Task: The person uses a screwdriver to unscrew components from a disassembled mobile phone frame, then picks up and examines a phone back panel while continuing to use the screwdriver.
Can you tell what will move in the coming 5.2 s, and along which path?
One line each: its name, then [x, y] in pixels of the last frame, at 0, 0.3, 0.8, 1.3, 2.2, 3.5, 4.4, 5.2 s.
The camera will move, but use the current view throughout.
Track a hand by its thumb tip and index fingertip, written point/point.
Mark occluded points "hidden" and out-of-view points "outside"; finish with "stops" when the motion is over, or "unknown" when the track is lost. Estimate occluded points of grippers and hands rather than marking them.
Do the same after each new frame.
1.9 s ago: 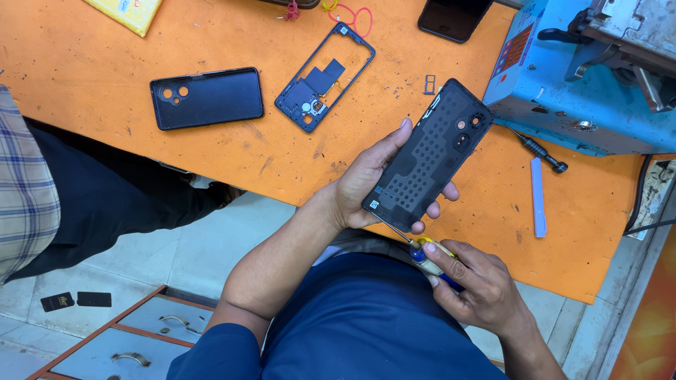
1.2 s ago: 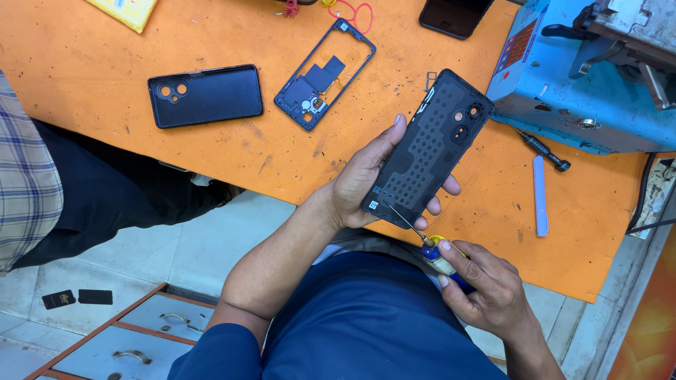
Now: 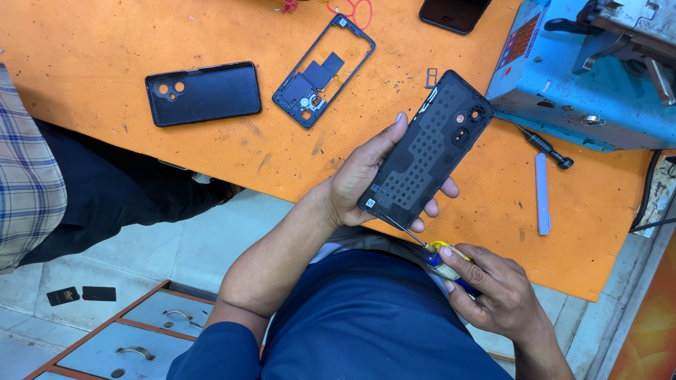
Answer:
black phone back panel: [426, 150] [425, 148] [426, 148] [420, 148] [415, 145] [405, 135] [409, 179] [409, 179]
blue and yellow electric screwdriver: [446, 270] [446, 270] [444, 270] [451, 273] [457, 278] [455, 276] [447, 272] [565, 304]
left hand: [394, 115]/[455, 146] [394, 114]/[455, 146] [395, 114]/[456, 145] [388, 114]/[450, 147] [381, 110]/[444, 140] [368, 103]/[433, 128] [402, 259]/[395, 247] [342, 241]/[334, 242]
right hand: [450, 283]/[444, 247] [450, 284]/[444, 249] [446, 283]/[441, 248] [455, 286]/[446, 250] [462, 292]/[453, 256] [457, 290]/[452, 254] [448, 291]/[438, 238] [545, 322]/[539, 272]

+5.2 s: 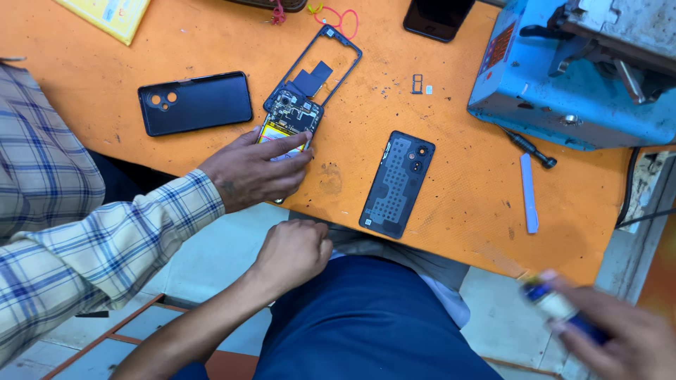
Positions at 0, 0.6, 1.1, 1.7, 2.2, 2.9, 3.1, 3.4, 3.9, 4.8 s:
black phone back panel: [397, 185] [409, 187] [369, 226] [363, 227] [360, 227] [358, 223] [357, 222] [355, 219] [350, 219] [346, 219]
blue and yellow electric screwdriver: [553, 303] [476, 239] [502, 243] [433, 268] [420, 267] [421, 271] [420, 272] [420, 274] [424, 280] [427, 283]
left hand: [333, 246]/[325, 247] [396, 230]/[375, 176] [376, 209]/[376, 201] [321, 165]/[398, 180] [311, 169]/[388, 181] [303, 167]/[384, 173] [300, 165]/[382, 172] [297, 164]/[379, 168] [302, 157]/[378, 167] [313, 153]/[381, 176]
right hand: [535, 321]/[528, 272] [466, 256]/[480, 218] [497, 257]/[518, 218] [434, 285]/[446, 245] [421, 284]/[423, 246] [420, 289]/[422, 248] [421, 290]/[423, 249] [420, 291]/[422, 251] [424, 294]/[425, 257] [431, 299]/[424, 259]

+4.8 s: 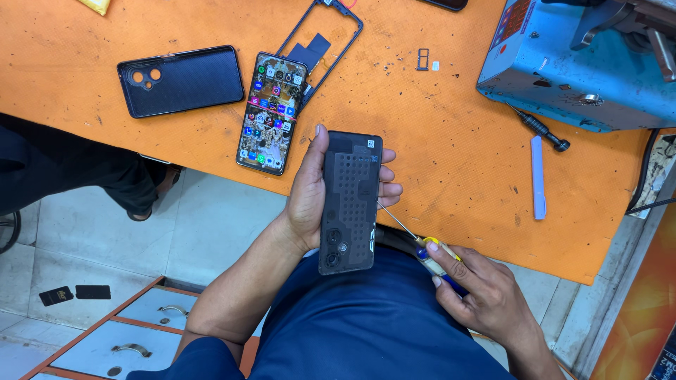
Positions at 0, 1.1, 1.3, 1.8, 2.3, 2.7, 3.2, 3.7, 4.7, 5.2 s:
black phone back panel: [350, 202] [348, 199] [347, 198] [351, 192] [346, 189] [343, 188] [341, 188] [341, 187] [343, 186] [335, 183]
blue and yellow electric screwdriver: [434, 266] [433, 271] [431, 274] [427, 259] [421, 260] [420, 263] stops
left hand: [312, 129]/[387, 153] [307, 126]/[386, 151] [306, 125]/[385, 148] [283, 137]/[376, 130] [269, 143]/[360, 125] [268, 142]/[358, 124] [267, 142]/[357, 123] [264, 142]/[355, 123] [265, 141]/[357, 123] [258, 138]/[347, 118]
right hand: [437, 281]/[432, 242] [438, 286]/[433, 250] [438, 290]/[430, 252] [428, 276]/[431, 236] [421, 277]/[425, 238] stops

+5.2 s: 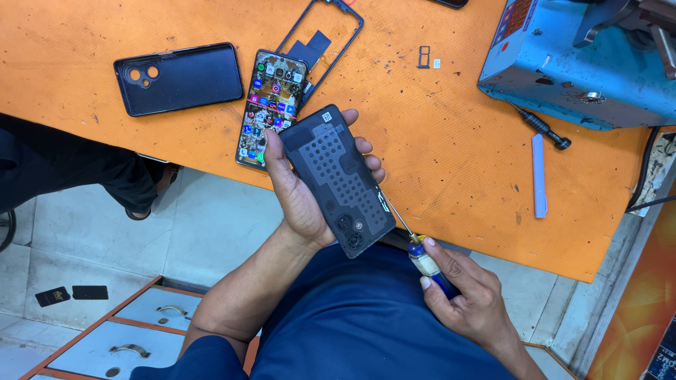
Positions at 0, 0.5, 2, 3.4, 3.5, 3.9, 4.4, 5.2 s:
black phone back panel: [338, 180] [338, 175] [361, 160] stops
blue and yellow electric screwdriver: [425, 263] [437, 256] [427, 245] [430, 252] [427, 266] [436, 252] stops
left hand: [260, 135]/[351, 115] [268, 131]/[356, 113] [311, 129]/[390, 135] [313, 129]/[392, 133] [317, 127]/[394, 132] stops
right hand: [424, 280]/[426, 240] [433, 270]/[442, 233] [426, 260]/[430, 223] [430, 267]/[435, 233] [428, 275]/[430, 241] [434, 268]/[439, 230] stops

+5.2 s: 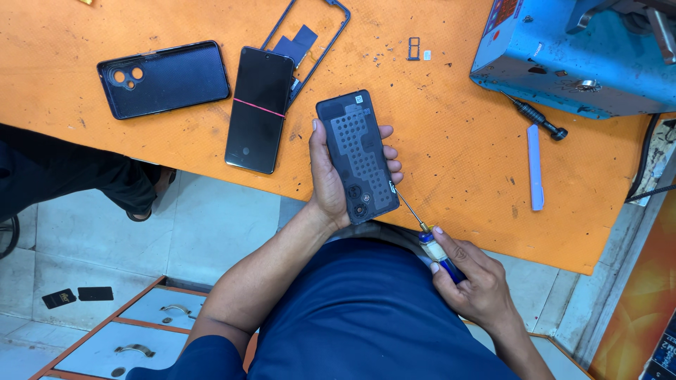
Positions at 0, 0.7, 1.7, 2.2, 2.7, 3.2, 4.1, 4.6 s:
blue and yellow electric screwdriver: [434, 249] [453, 242] [440, 253] [437, 255] [428, 247] [440, 244] [438, 251] [441, 250]
right hand: [434, 267]/[436, 230] [457, 256]/[470, 221] [441, 272]/[441, 235] [436, 270]/[438, 235] [428, 262]/[432, 224] [439, 260]/[444, 223] [438, 264]/[439, 231] [441, 264]/[444, 230]

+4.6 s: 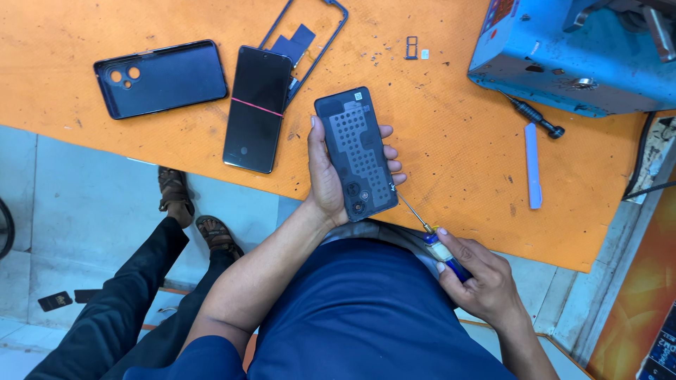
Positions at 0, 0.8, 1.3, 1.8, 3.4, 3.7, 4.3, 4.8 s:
black phone back panel: [356, 154] [356, 155] [407, 172] [407, 172] [452, 145] [276, 141] [340, 129] [375, 129]
blue and yellow electric screwdriver: [439, 250] [447, 253] [461, 253] hidden hidden [449, 190] [462, 209] [470, 229]
left hand: [306, 122]/[388, 130] [305, 122]/[388, 129] [379, 189]/[380, 156] [489, 296]/[484, 282] [461, 127]/[486, 131] [251, 124]/[319, 83] [291, 120]/[363, 80] [329, 119]/[396, 94]
right hand: [440, 264]/[442, 230] [447, 267]/[446, 233] [459, 266]/[466, 226] [455, 261]/[449, 218] unknown

